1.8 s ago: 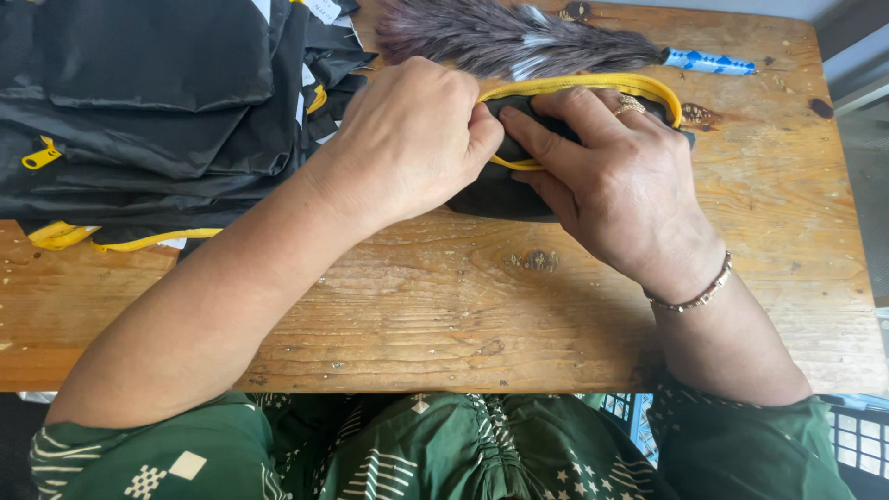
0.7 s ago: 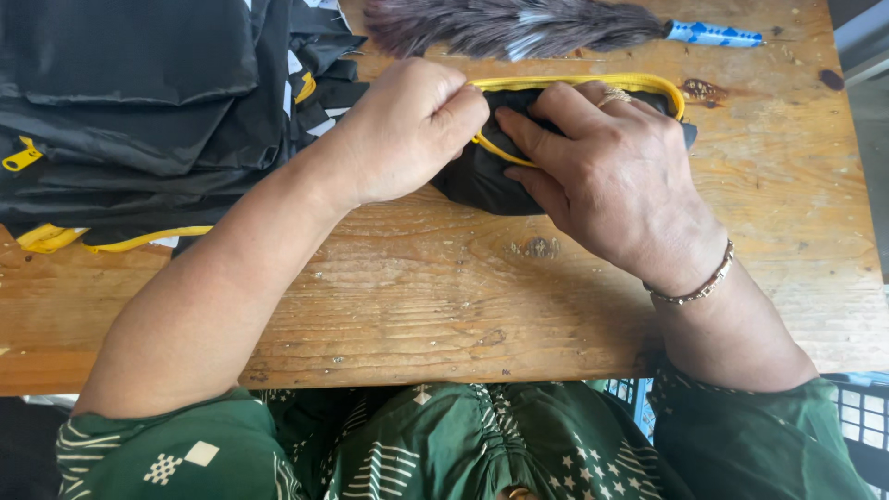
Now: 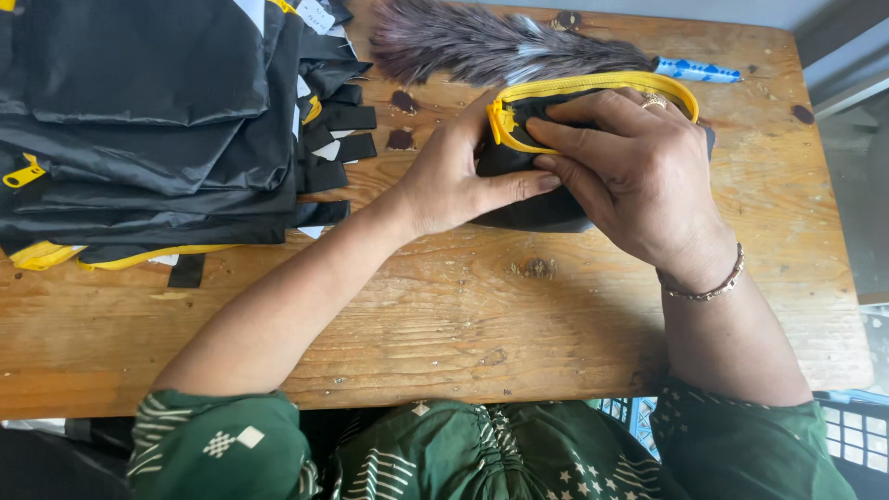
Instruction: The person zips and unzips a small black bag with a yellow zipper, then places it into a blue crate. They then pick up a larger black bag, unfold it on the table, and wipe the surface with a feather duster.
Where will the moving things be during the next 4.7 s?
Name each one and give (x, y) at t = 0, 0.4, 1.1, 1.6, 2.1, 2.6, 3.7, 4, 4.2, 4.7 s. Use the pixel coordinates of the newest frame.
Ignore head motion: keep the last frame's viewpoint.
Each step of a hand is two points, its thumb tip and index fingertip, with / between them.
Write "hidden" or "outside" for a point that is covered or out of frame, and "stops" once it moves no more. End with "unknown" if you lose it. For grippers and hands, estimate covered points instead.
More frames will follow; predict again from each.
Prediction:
small black pouch with yellow zipper: (586, 153) (578, 155) (603, 163) (615, 171) (619, 172) (555, 149) (585, 163) (593, 173) (594, 173) (588, 183)
left hand: (555, 178)/(546, 101) (545, 172)/(532, 110) (529, 179)/(556, 127) (559, 207)/(565, 159) (553, 201)/(569, 152) (513, 122)/(485, 156) (571, 218)/(533, 126) (574, 225)/(541, 140) (584, 230)/(550, 141) (575, 203)/(560, 178)
right hand: (543, 149)/(529, 128) (533, 144)/(525, 139) (524, 186)/(524, 157) (521, 161)/(551, 175) (540, 176)/(556, 173) (587, 159)/(613, 114) (573, 194)/(604, 213) (581, 206)/(615, 222) (580, 214)/(607, 220) (566, 194)/(579, 196)

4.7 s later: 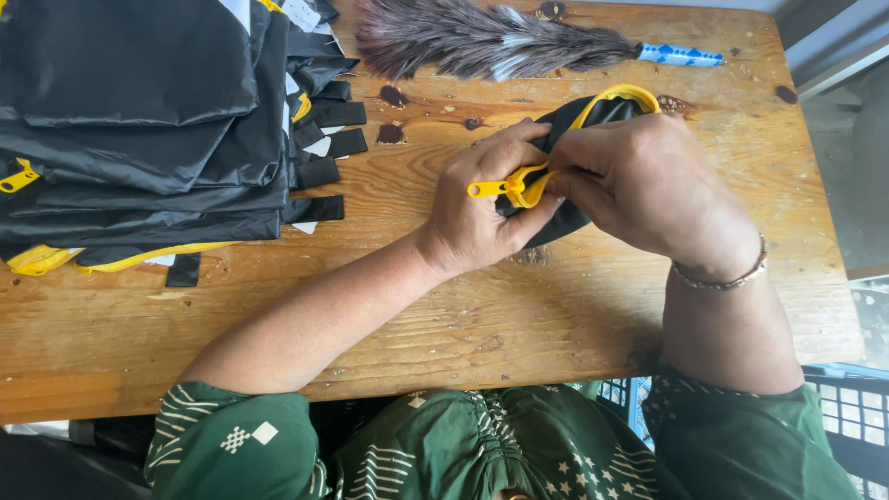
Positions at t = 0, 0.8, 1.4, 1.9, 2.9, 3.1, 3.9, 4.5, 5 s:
small black pouch with yellow zipper: (574, 167) (561, 158) (549, 151) (552, 153) (569, 150) (569, 148) (575, 154) (546, 150) (553, 129)
left hand: (561, 186)/(545, 163) (541, 153)/(521, 143) (528, 134)/(513, 129) (531, 140)/(518, 130) (537, 164)/(531, 124) (518, 155)/(528, 134) (540, 157)/(525, 152) (507, 130)/(494, 130) (505, 123)/(491, 130)
right hand: (553, 179)/(566, 181) (579, 190)/(604, 154) (561, 192)/(573, 119) (517, 180)/(530, 106) (529, 142)/(533, 150) (497, 159)/(518, 158) (546, 125)/(564, 139) (581, 75)/(605, 90) (588, 63)/(616, 73)

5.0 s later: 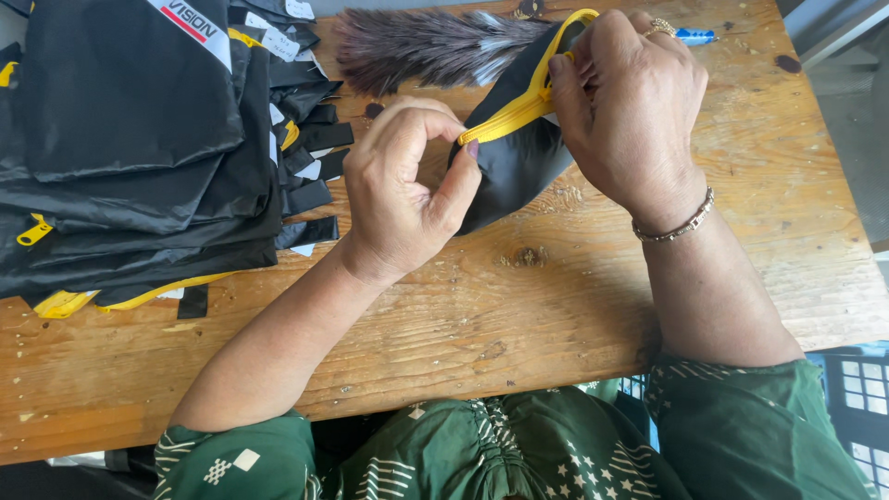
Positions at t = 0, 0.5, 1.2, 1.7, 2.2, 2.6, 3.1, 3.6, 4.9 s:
small black pouch with yellow zipper: (525, 132) (516, 131) (498, 153) (500, 157) (502, 159) (498, 170) (490, 183) (492, 188) (493, 192)
left hand: (469, 135)/(456, 142) (511, 172)/(448, 62) (517, 151)/(490, 141) (509, 157)/(486, 157) (525, 166)/(497, 141) (521, 190)/(484, 148) (508, 199)/(476, 148) (560, 176)/(520, 137) (558, 190)/(524, 136)
right hand: (559, 60)/(587, 67) (536, 75)/(566, 79) (506, 103)/(539, 107) (523, 115)/(556, 130) (556, 94)/(579, 109) (585, 79)/(604, 99) (588, 82)/(604, 95) (556, 109)/(574, 133) (561, 111)/(595, 129)

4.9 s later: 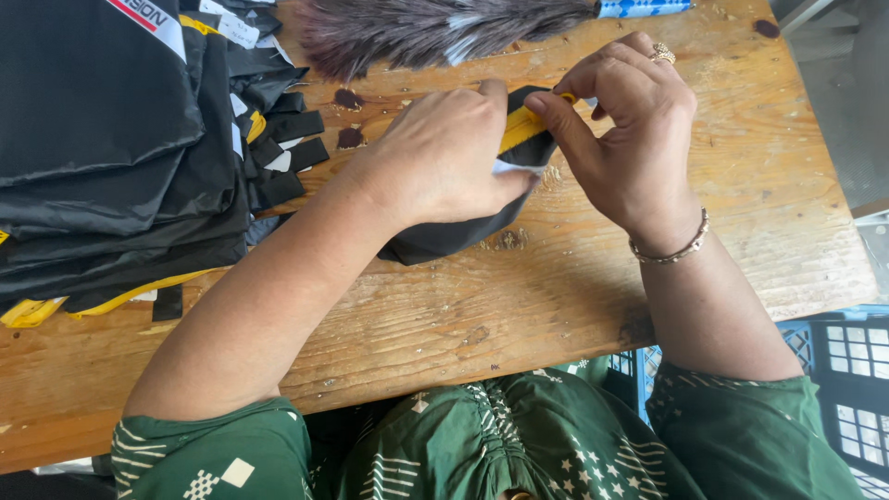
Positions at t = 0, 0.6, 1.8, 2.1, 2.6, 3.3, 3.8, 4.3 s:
small black pouch with yellow zipper: (465, 178) (474, 180) (483, 183) (471, 180) (469, 179) (462, 200) (441, 205) (446, 202)
left hand: (533, 172)/(495, 118) (529, 161)/(500, 150) (546, 176)/(498, 139) (531, 167)/(510, 118) (457, 137)/(433, 95) (460, 157)/(454, 115) (455, 180)/(449, 126) (428, 132)/(363, 115)
right hand: (528, 89)/(564, 106) (522, 105)/(536, 136) (590, 78)/(611, 94) (533, 155)/(528, 87) (517, 80)/(522, 78) (458, 138)/(469, 74) (449, 164)/(462, 89) (485, 156)/(509, 110)

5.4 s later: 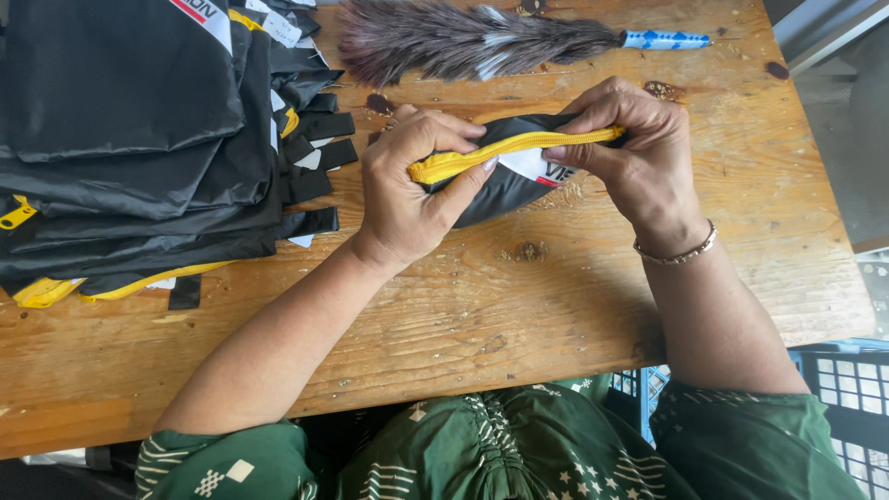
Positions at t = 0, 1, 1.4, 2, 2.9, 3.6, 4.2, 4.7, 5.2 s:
small black pouch with yellow zipper: (507, 167) (505, 174) (504, 182) (495, 176) (494, 235) (475, 212) (476, 210) (495, 196) (512, 148)
left hand: (490, 154)/(471, 153) (545, 191)/(462, 156) (543, 189)/(465, 165) (489, 124)/(429, 152) (459, 146)/(446, 193) (551, 223)/(508, 151) (509, 217)/(474, 140) (482, 183)/(420, 119) (450, 138)/(367, 75)
right hand: (543, 155)/(564, 135) (557, 136)/(563, 115) (556, 133)/(559, 128) (546, 128)/(575, 57) (415, 253)/(451, 146) (511, 152)/(530, 103) (470, 208)/(469, 146) (503, 148)/(541, 177) (536, 180)/(615, 110)

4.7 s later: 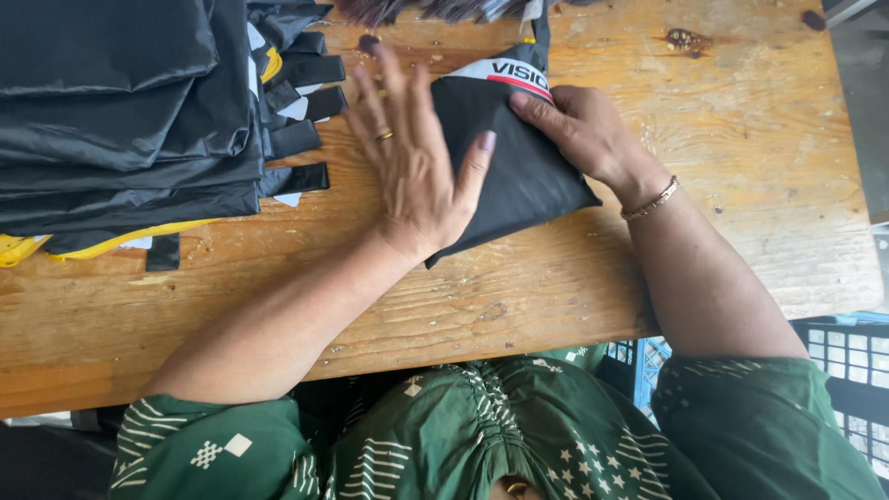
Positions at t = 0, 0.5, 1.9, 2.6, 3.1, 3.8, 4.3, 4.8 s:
small black pouch with yellow zipper: (500, 153) (526, 94) (545, 71) (483, 142) (496, 159) (618, 218) (683, 272) (618, 281)
left hand: (487, 137)/(420, 61) (456, 77)/(358, 1) (452, 57)/outside (444, 104)/(439, 78) (440, 121)/(435, 99) (564, 177)/(551, 139) (652, 261)/(634, 214) (540, 333)/(544, 345)
right hand: (511, 99)/(551, 133) (551, 132)/(649, 48) (598, 89)/(626, 53) (487, 149)/(523, 59) (529, 116)/(527, 98) (678, 228)/(709, 174) (703, 290)/(748, 260) (638, 286)/(682, 272)

